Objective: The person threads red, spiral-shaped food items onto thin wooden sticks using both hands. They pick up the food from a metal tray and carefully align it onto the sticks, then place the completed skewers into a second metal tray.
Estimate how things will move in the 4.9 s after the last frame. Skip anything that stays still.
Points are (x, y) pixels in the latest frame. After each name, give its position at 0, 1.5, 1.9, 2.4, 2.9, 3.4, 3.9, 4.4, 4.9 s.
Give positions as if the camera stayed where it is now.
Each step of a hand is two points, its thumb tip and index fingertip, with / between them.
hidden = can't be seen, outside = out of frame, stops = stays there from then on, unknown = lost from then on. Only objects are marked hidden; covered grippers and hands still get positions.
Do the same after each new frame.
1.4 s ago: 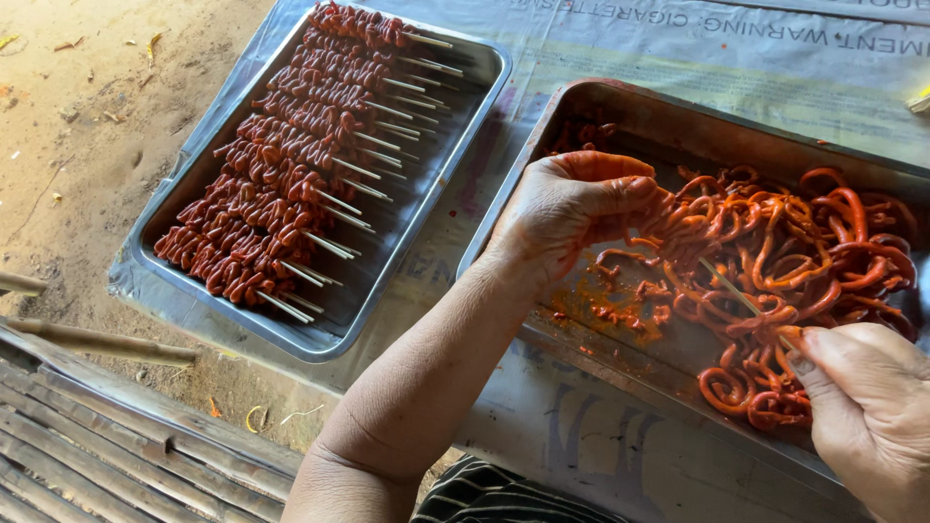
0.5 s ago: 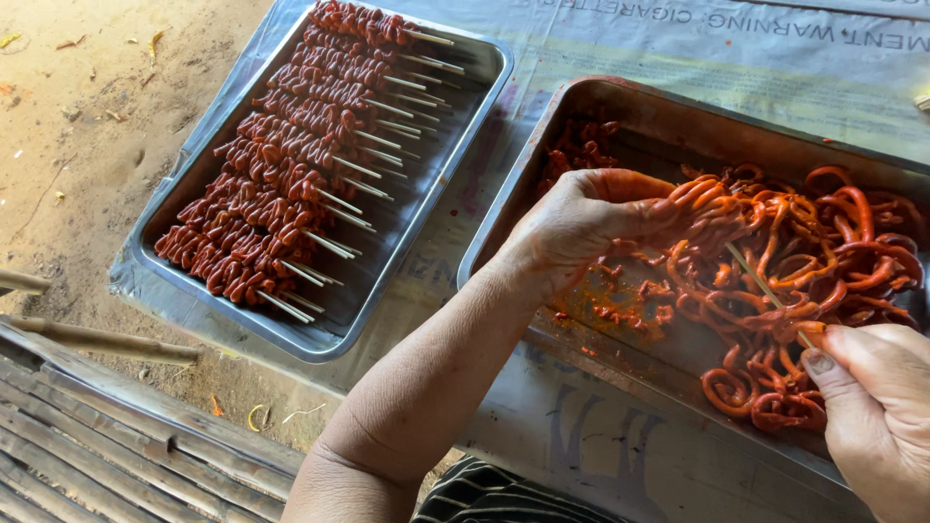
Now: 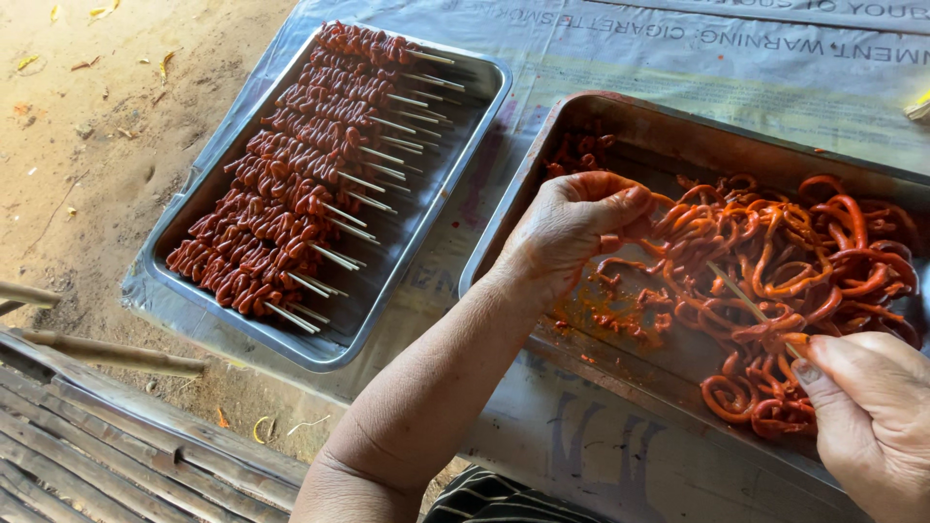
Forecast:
thin wooden skewer: (729, 285) (746, 271) (744, 275) (732, 281) (723, 286) (715, 297) (722, 294) (724, 299) (749, 271)
red coiled food strand: (676, 232) (719, 233) (714, 238) (693, 238) (689, 250) (677, 260) (687, 258) (691, 261) (714, 232)
left hand: (644, 192)/(654, 200) (685, 210)/(694, 210) (671, 219)/(692, 224) (668, 226)/(675, 208) (650, 212)/(659, 205) (641, 204)/(645, 192) (644, 204)/(646, 186) (649, 209)/(650, 192) (675, 214)/(671, 212)
right hand: (800, 359)/(803, 343) (799, 354)/(800, 336) (799, 352)/(802, 343) (791, 357)/(792, 340) (779, 356)/(783, 341) (773, 359)/(778, 344) (779, 357)/(779, 344) (778, 361)/(783, 350) (795, 352)/(798, 336)

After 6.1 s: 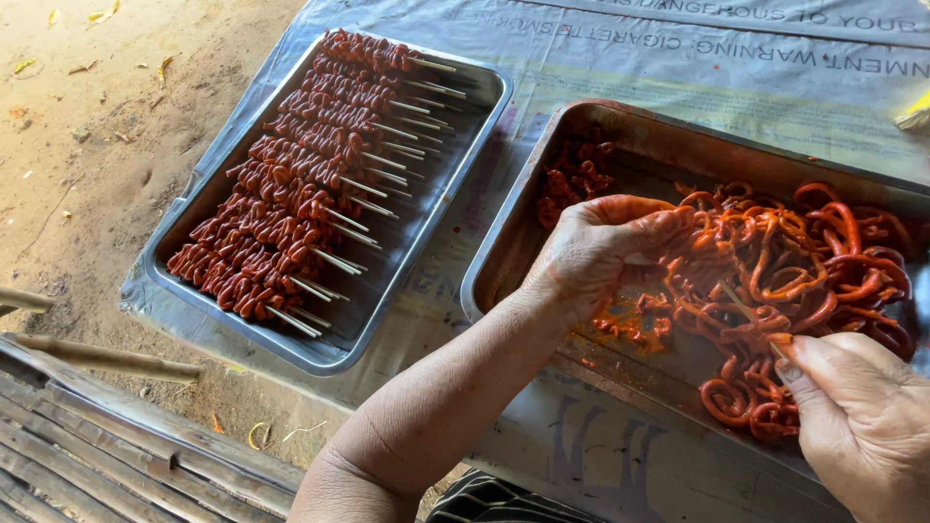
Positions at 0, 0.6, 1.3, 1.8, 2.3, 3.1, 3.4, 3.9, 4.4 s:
thin wooden skewer: (729, 292) (744, 290) (729, 304) (724, 285) (821, 256) (700, 257) (704, 248) (693, 249) (708, 242)
red coiled food strand: (697, 245) (708, 246) (688, 261) (694, 245) (785, 193) (659, 209) (664, 200) (651, 204) (676, 201)
left hand: (671, 216)/(680, 214) (689, 231)/(705, 217) (646, 211)/(654, 199) (665, 213)/(673, 199) (703, 257)/(701, 255) (661, 214)/(676, 190) (671, 227)/(684, 184) (615, 173)/(652, 185) (626, 176)/(646, 176)
right hand: (790, 368)/(795, 352) (810, 371)/(811, 350) (792, 367)/(801, 355) (779, 358)/(782, 345) (873, 360)/(867, 342) (770, 333)/(772, 314) (759, 330)/(770, 309) (759, 339)/(774, 312) (761, 327)/(773, 305)

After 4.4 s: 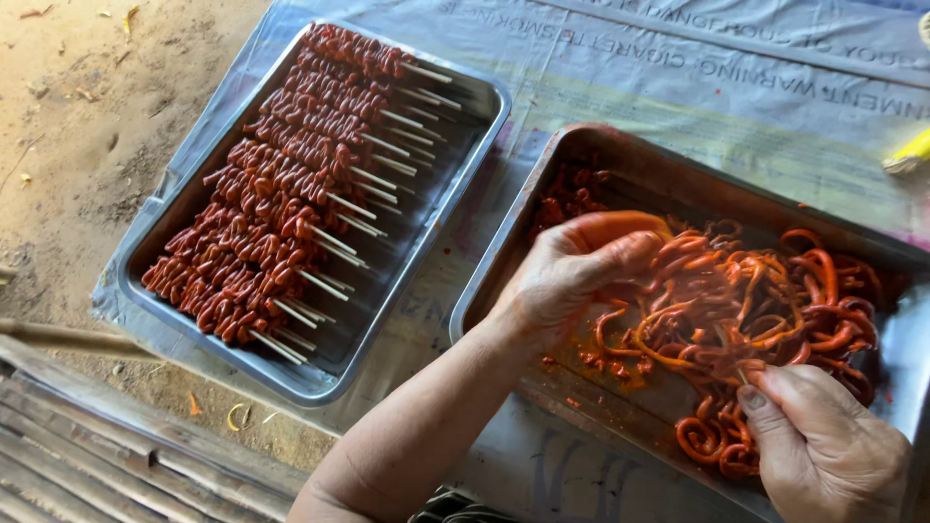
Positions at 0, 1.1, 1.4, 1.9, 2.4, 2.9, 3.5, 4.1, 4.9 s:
thin wooden skewer: (708, 309) (681, 303) (688, 307) (690, 304) (698, 312) (701, 312) (683, 313) stops
red coiled food strand: (683, 269) (661, 275) (664, 276) (668, 277) (676, 284) (674, 280) (661, 285) stops
left hand: (636, 239)/(654, 232) (627, 234)/(640, 239) (625, 228)/(637, 237) (624, 231)/(637, 233) (632, 241)/(648, 239) (643, 257)/(657, 239) (611, 230)/(618, 219) (630, 239)/(631, 230) (623, 237)/(638, 256)

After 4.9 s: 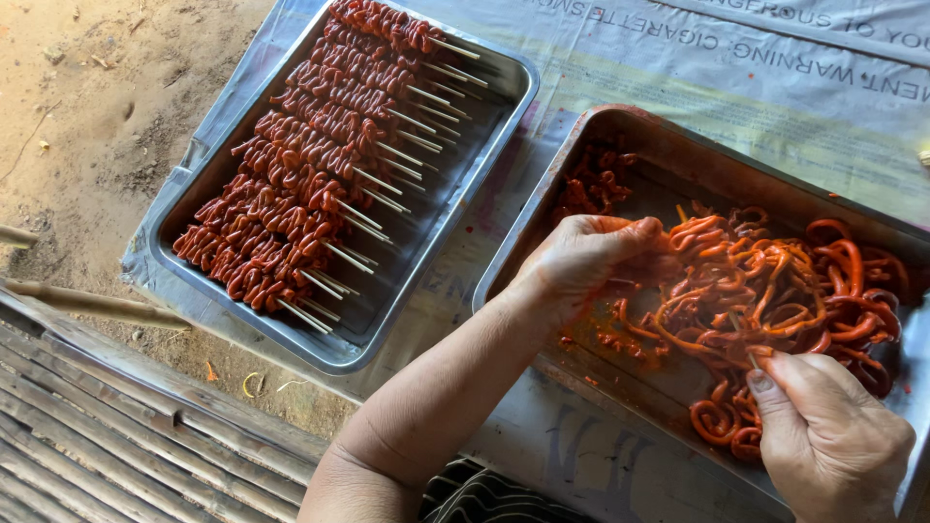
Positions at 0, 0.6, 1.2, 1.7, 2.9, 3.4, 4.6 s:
left hand: (651, 220)/(663, 240) (646, 209)/(658, 212) (667, 231)/(677, 227) (658, 227)/(669, 217) (646, 217)/(648, 204) (668, 231)/(684, 222) (649, 212)/(665, 216)

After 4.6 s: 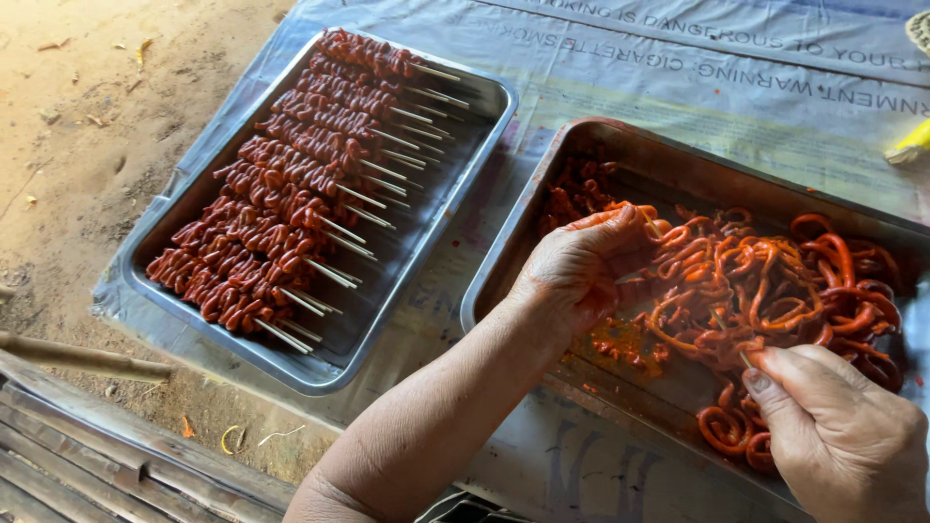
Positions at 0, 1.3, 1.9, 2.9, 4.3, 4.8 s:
left hand: (627, 210)/(644, 214) (633, 216)/(643, 211) (632, 214)/(634, 203) (637, 217)/(651, 215) (628, 203)/(636, 184) (636, 210)/(646, 218)

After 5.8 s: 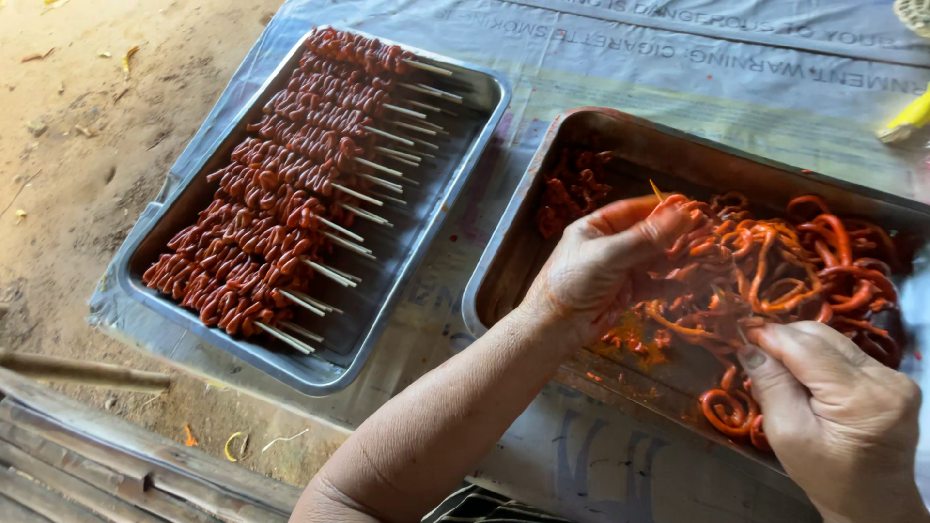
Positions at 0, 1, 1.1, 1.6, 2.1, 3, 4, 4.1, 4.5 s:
thin wooden skewer: (702, 264) (702, 253) (703, 252) (687, 249) (687, 256) (685, 264) (689, 262) (687, 263) (686, 254)
red coiled food strand: (689, 244) (690, 230) (692, 226) (673, 224) (672, 229) (668, 235) (688, 259) (688, 263) (700, 274)
left hand: (665, 220)/(682, 203) (707, 266)/(717, 252) (715, 280)/(719, 255) (709, 285)/(714, 255) (705, 284)/(719, 264) (639, 197)/(665, 192) (657, 217)/(687, 219) (666, 225)/(690, 229) (699, 274)/(703, 251)

